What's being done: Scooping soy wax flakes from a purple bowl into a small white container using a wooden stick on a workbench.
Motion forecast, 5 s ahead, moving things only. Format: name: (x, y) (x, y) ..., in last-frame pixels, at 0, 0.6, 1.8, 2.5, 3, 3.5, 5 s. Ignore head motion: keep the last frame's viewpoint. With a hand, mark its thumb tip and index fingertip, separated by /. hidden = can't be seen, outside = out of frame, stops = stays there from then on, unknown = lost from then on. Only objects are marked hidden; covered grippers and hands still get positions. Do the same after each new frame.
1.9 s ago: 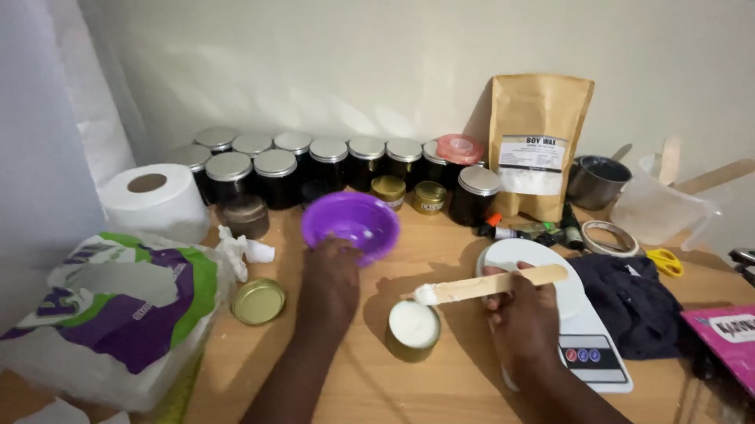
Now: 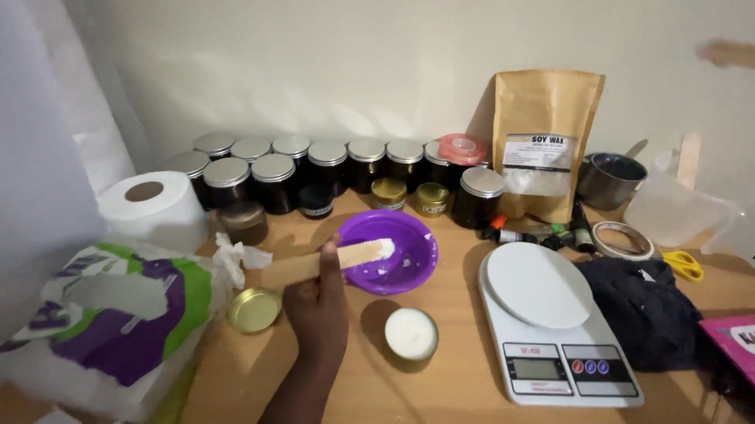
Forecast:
smooth wooden stick: (328, 260) (302, 285) (310, 289) (309, 296) (310, 294) (312, 296) (298, 297)
wooden stick with wax-crusted edge: hidden (433, 251) (375, 267) (373, 266) (376, 261) (378, 262) (396, 255)
left hand: (328, 250)/(338, 241) (291, 272)/(312, 265) (298, 274)/(331, 262) (297, 282)/(327, 265) (298, 282)/(328, 267) (299, 283)/(328, 268) (289, 277)/(314, 261)

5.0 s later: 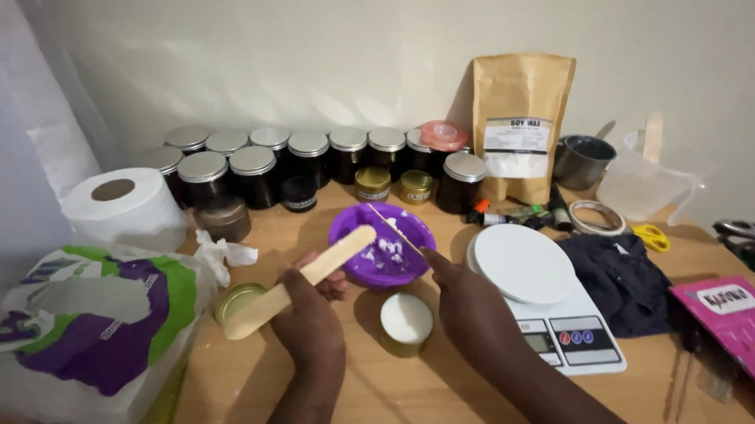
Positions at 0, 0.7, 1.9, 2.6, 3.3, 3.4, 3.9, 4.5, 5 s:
smooth wooden stick: (301, 283) (314, 278) (312, 277) (326, 278) (316, 280) (318, 277) (332, 286) (311, 290) (351, 273)
wooden stick with wax-crusted edge: (399, 233) (383, 237) (378, 242) (394, 223) (385, 232) (391, 224) (394, 232) (388, 232) (385, 234)
left hand: (291, 264)/(314, 247) (301, 261)/(329, 249) (307, 268)/(316, 280) (329, 268)/(336, 282) (313, 268)/(322, 284) (312, 268)/(323, 284) (338, 279)/(344, 290) (305, 278)/(317, 296) (349, 248)/(363, 269)
right hand: (444, 278)/(425, 244) (435, 303)/(411, 253) (436, 298)/(406, 253) (439, 275)/(416, 240) (429, 291)/(404, 247) (437, 285)/(415, 244) (436, 283)/(412, 245) (415, 250)/(432, 264) (398, 265)/(422, 280)

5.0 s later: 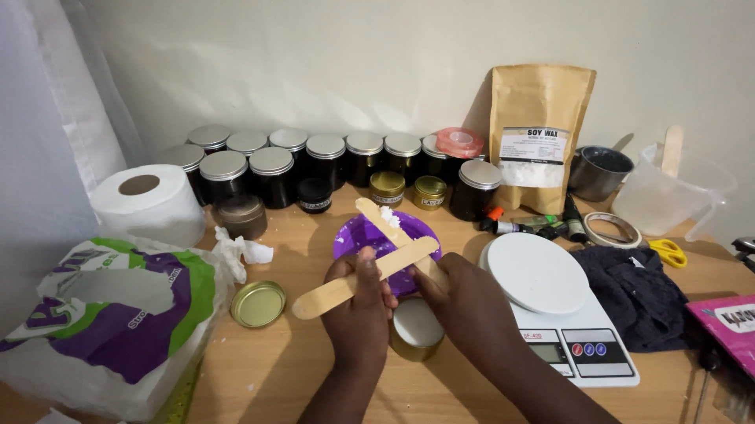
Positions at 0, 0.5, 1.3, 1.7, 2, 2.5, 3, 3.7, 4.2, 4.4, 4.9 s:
smooth wooden stick: (366, 277) (354, 268) (353, 262) (346, 259) (316, 250) (335, 250) stops
wooden stick with wax-crusted edge: (400, 240) (406, 253) (438, 283) (432, 286) (442, 301) (451, 278) (472, 238) (512, 280) (531, 289) (547, 287) (541, 289)
left hand: (365, 253)/(377, 274) (354, 239)/(368, 265) (341, 241)/(360, 255) (342, 234)/(362, 251) (349, 231)/(320, 241) (337, 263)/(309, 266) (428, 343)/(374, 305) (440, 360)/(407, 297) (438, 363)/(417, 302) stops
right hand: (412, 271)/(435, 287) (423, 275)/(458, 308) (452, 279)/(435, 306) (459, 281)/(437, 311) (469, 327)/(480, 357) (472, 312)/(485, 294) (503, 268)/(510, 253) (576, 264)/(542, 264) (590, 258)/(572, 257) (607, 251)/(585, 257) (589, 255)/(586, 255)

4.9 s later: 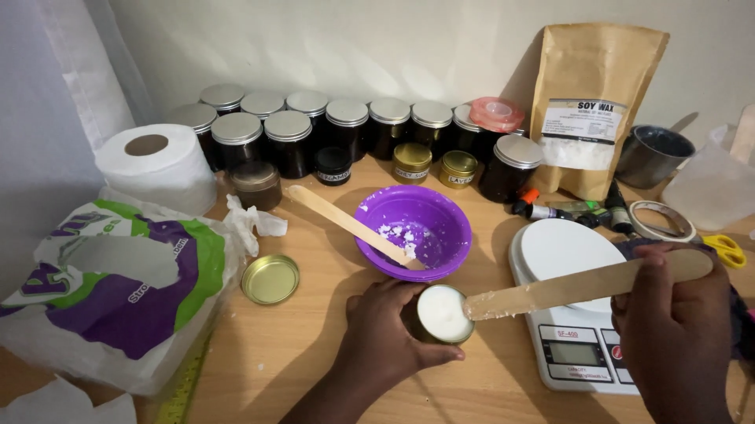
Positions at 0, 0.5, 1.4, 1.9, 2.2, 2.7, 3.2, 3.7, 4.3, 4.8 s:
wooden stick with wax-crusted edge: (587, 285) (572, 283) (548, 285) (527, 289) (546, 286) (583, 286) (557, 286) (533, 291) (553, 288) (578, 285)
right hand: (652, 251)/(648, 251) (634, 250)/(615, 257) (604, 258)/(596, 263) (581, 264)/(568, 276) (603, 262)/(592, 263) (644, 250)/(631, 256) (619, 254)/(604, 257) (587, 267)/(576, 266) (612, 262)/(596, 266) (640, 250)/(623, 258)

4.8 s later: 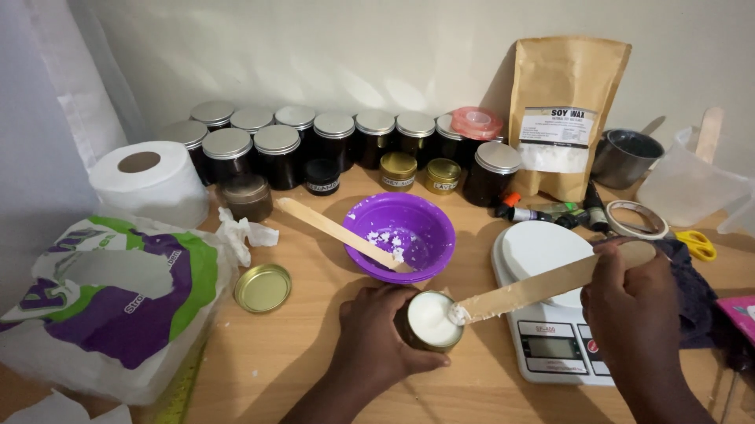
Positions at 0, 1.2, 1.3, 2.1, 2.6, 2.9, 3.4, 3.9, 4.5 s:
wooden stick with wax-crusted edge: (553, 281) (508, 298) (522, 291) (530, 293) (504, 303) (525, 290) (520, 291) stops
left hand: (446, 368)/(433, 298) (443, 371)/(428, 294) (436, 363)/(431, 296) (447, 370)/(427, 300) (455, 372)/(428, 304) (441, 362)/(432, 297) (431, 356)/(444, 290) (425, 349)/(449, 291) (422, 347)/(437, 290)
right hand: (607, 246)/(592, 254) (556, 276)/(544, 274) (572, 266)/(559, 268) (582, 259)/(573, 260) (553, 269)/(547, 277) (570, 266)/(569, 272) (573, 262)/(568, 263) (571, 265)/(563, 265) (569, 263)/(560, 266)

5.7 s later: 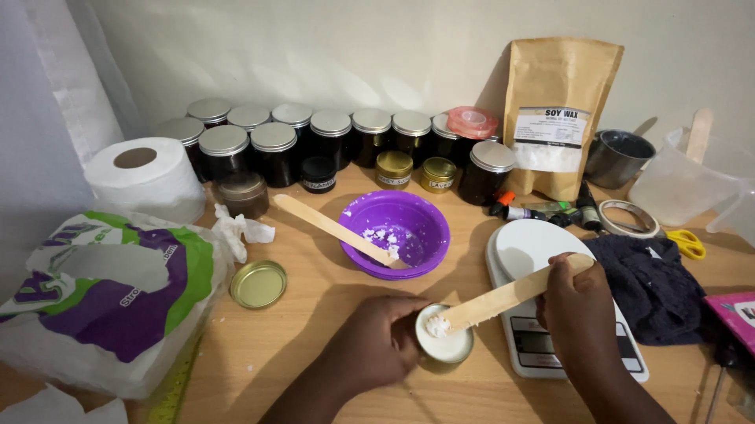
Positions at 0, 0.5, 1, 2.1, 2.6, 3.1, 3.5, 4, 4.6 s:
left hand: (408, 339)/(446, 307) (420, 348)/(444, 298) (422, 359)/(450, 297) (423, 369)/(456, 298) (442, 370)/(427, 372) (440, 369)/(425, 372) (431, 361)/(424, 371) (411, 339)/(402, 344) (394, 303)/(387, 306)

